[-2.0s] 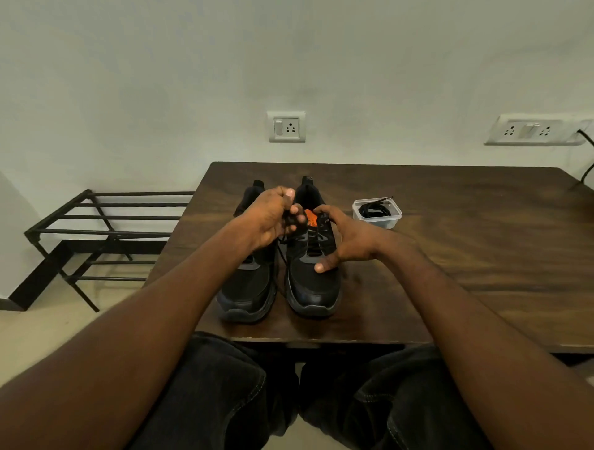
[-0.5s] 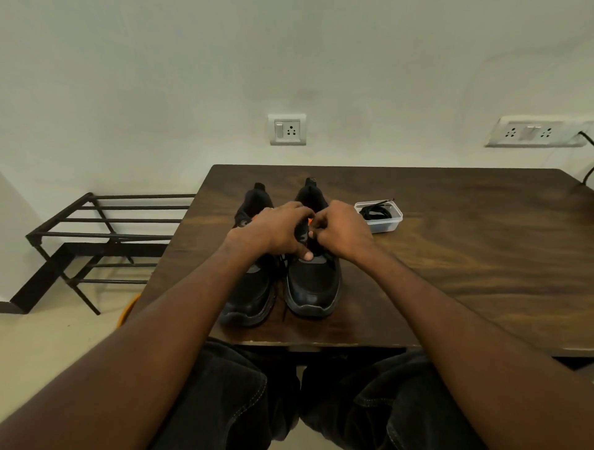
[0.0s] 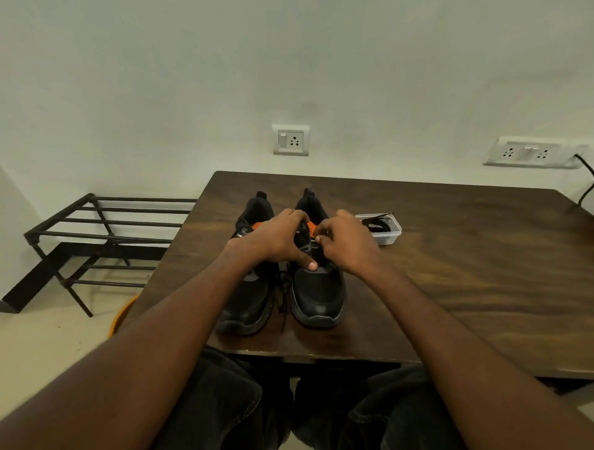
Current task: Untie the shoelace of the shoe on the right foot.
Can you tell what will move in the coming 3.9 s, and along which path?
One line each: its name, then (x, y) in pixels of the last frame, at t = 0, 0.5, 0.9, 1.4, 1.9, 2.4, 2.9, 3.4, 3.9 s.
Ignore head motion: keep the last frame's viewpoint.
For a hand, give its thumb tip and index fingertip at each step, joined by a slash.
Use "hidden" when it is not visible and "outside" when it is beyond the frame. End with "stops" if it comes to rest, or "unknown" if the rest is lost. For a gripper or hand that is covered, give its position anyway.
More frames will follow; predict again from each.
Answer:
black shoelace: (314, 240) (325, 240) (319, 237) (311, 243) (316, 240) (345, 240) (327, 242) (360, 269) (327, 246)
left hand: (316, 265)/(309, 217) (314, 265)/(306, 219) (315, 268)/(306, 220) (315, 268)/(305, 216) (315, 266)/(307, 214) (316, 266)/(308, 216) (318, 266)/(307, 220) (321, 265)/(320, 243) (319, 244)/(315, 247)
right hand: (319, 238)/(315, 233) (340, 235)/(336, 227) (328, 231)/(328, 236) (312, 241)/(316, 238) (317, 240)/(317, 231) (348, 232)/(350, 220) (335, 232)/(337, 239) (361, 245)/(357, 243) (322, 283)/(319, 228)

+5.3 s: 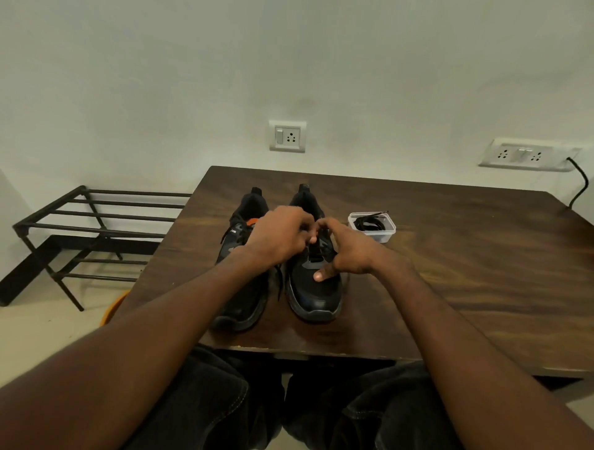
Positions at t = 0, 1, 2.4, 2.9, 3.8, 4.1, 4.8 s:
black shoelace: (313, 238) (313, 239) (313, 236) (298, 221) (315, 235) (324, 228) (334, 238)
left hand: (311, 233)/(314, 235) (309, 240)/(305, 239) (318, 242)/(313, 224) (295, 203)/(298, 210) (306, 260)/(308, 218) stops
right hand: (317, 277)/(316, 225) (317, 277)/(316, 224) (316, 276)/(316, 224) (313, 274)/(316, 222) (324, 233)/(328, 235) (333, 223)/(328, 219) (348, 225)/(361, 220)

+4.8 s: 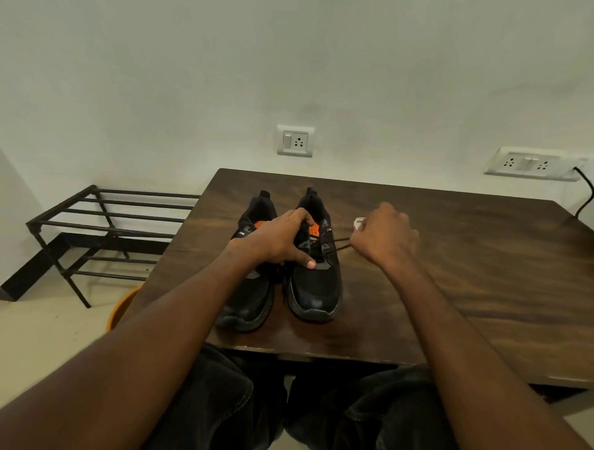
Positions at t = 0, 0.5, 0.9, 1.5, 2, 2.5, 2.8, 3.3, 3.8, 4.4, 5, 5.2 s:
black shoelace: (341, 243) (314, 244) (337, 245) (338, 244) (375, 248) (335, 249) (358, 257) (349, 289) (315, 241) (312, 235) (309, 225) (317, 241)
left hand: (313, 263)/(313, 221) (314, 264)/(313, 220) (315, 265)/(314, 222) (317, 262)/(312, 221) (315, 264)/(312, 223) (316, 265)/(313, 222) (315, 265)/(316, 243) (320, 255)/(318, 255) (319, 238)/(315, 233) (307, 232)/(310, 236) (309, 209)/(316, 215) (319, 242)/(320, 236)
right hand: (355, 230)/(367, 226) (315, 241)/(322, 235) (341, 233)/(338, 215) (335, 233)/(334, 210) (391, 223)/(386, 223) (329, 242)/(333, 248) (371, 235)/(363, 239) (319, 287)/(317, 236) (326, 285)/(321, 235) stops

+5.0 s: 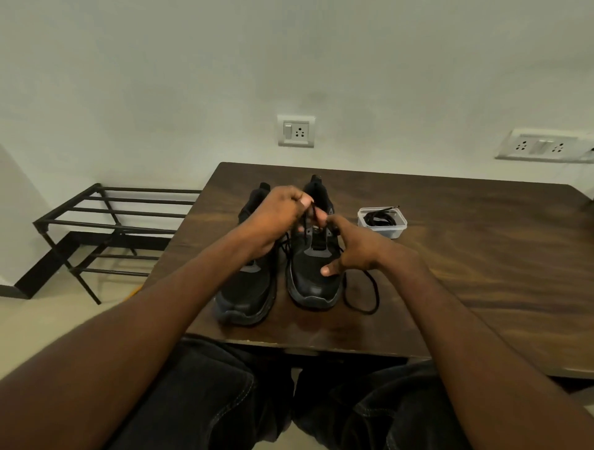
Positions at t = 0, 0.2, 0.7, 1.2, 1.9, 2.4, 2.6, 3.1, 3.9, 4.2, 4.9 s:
black shoelace: (310, 215) (318, 232) (297, 206) (303, 195) (301, 203) (307, 224) (309, 226) (298, 232) (325, 235) (322, 233) (322, 230)
left hand: (309, 199)/(316, 205) (321, 233)/(322, 227) (294, 182)/(303, 186) (288, 169)/(299, 177) (292, 178)/(302, 185) (310, 215)/(311, 216) (304, 210)/(310, 216) (298, 219)/(296, 231) (306, 259)/(313, 217) (324, 266)/(316, 217) (316, 267)/(313, 223)
right hand: (325, 274)/(324, 219) (325, 275)/(322, 222) (325, 276)/(320, 223) (326, 276)/(321, 222) (325, 275)/(322, 222) (324, 274)/(322, 219) (323, 274)/(322, 220) (321, 264)/(313, 230) (335, 236)/(334, 242) (330, 234)/(322, 233) (327, 231)/(325, 219)

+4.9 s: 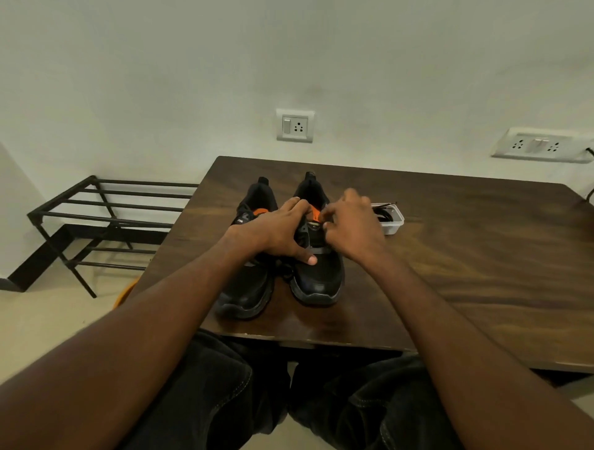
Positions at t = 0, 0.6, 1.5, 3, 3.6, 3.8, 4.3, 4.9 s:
black shoelace: (320, 225) (326, 224) (318, 224) (330, 222) (360, 258) (362, 231) (352, 245) (355, 252)
left hand: (314, 262)/(311, 218) (314, 262)/(310, 218) (314, 262)/(309, 218) (324, 257)/(315, 217) (328, 259)/(324, 210) (321, 259)/(319, 206) (325, 260)/(323, 208) (323, 259)/(323, 208)
right hand: (325, 226)/(323, 214) (334, 224)/(331, 210) (320, 223)/(321, 223) (334, 224)/(338, 224) (340, 248)/(344, 249) (360, 212)/(358, 206) (336, 246)/(345, 247) (332, 250)/(345, 250)

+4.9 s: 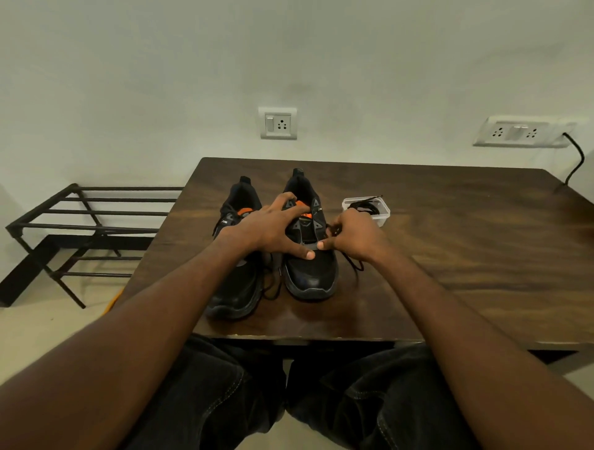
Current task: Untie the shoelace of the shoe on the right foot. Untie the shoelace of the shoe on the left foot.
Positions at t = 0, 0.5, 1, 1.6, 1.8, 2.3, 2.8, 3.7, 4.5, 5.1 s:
black shoelace: (342, 247) (358, 220) (350, 235) (339, 234) (339, 239) (341, 230) (346, 245) (342, 203) (299, 212) (103, 241)
left hand: (311, 256)/(309, 205) (311, 256)/(311, 205) (308, 255)/(309, 204) (310, 256)/(310, 206) (310, 256)/(310, 206) (311, 255)/(311, 205) (309, 255)/(311, 205) (322, 180)/(326, 193) (299, 208)/(299, 196) (93, 238)/(90, 230)
right hand: (319, 246)/(331, 245) (358, 191)/(351, 192) (335, 213)/(331, 218) (319, 231)/(325, 233) (322, 243)/(329, 241) (328, 226)/(332, 230) (338, 236)/(333, 233) (341, 219)/(331, 206) (285, 221)/(286, 208) (110, 232)/(103, 237)

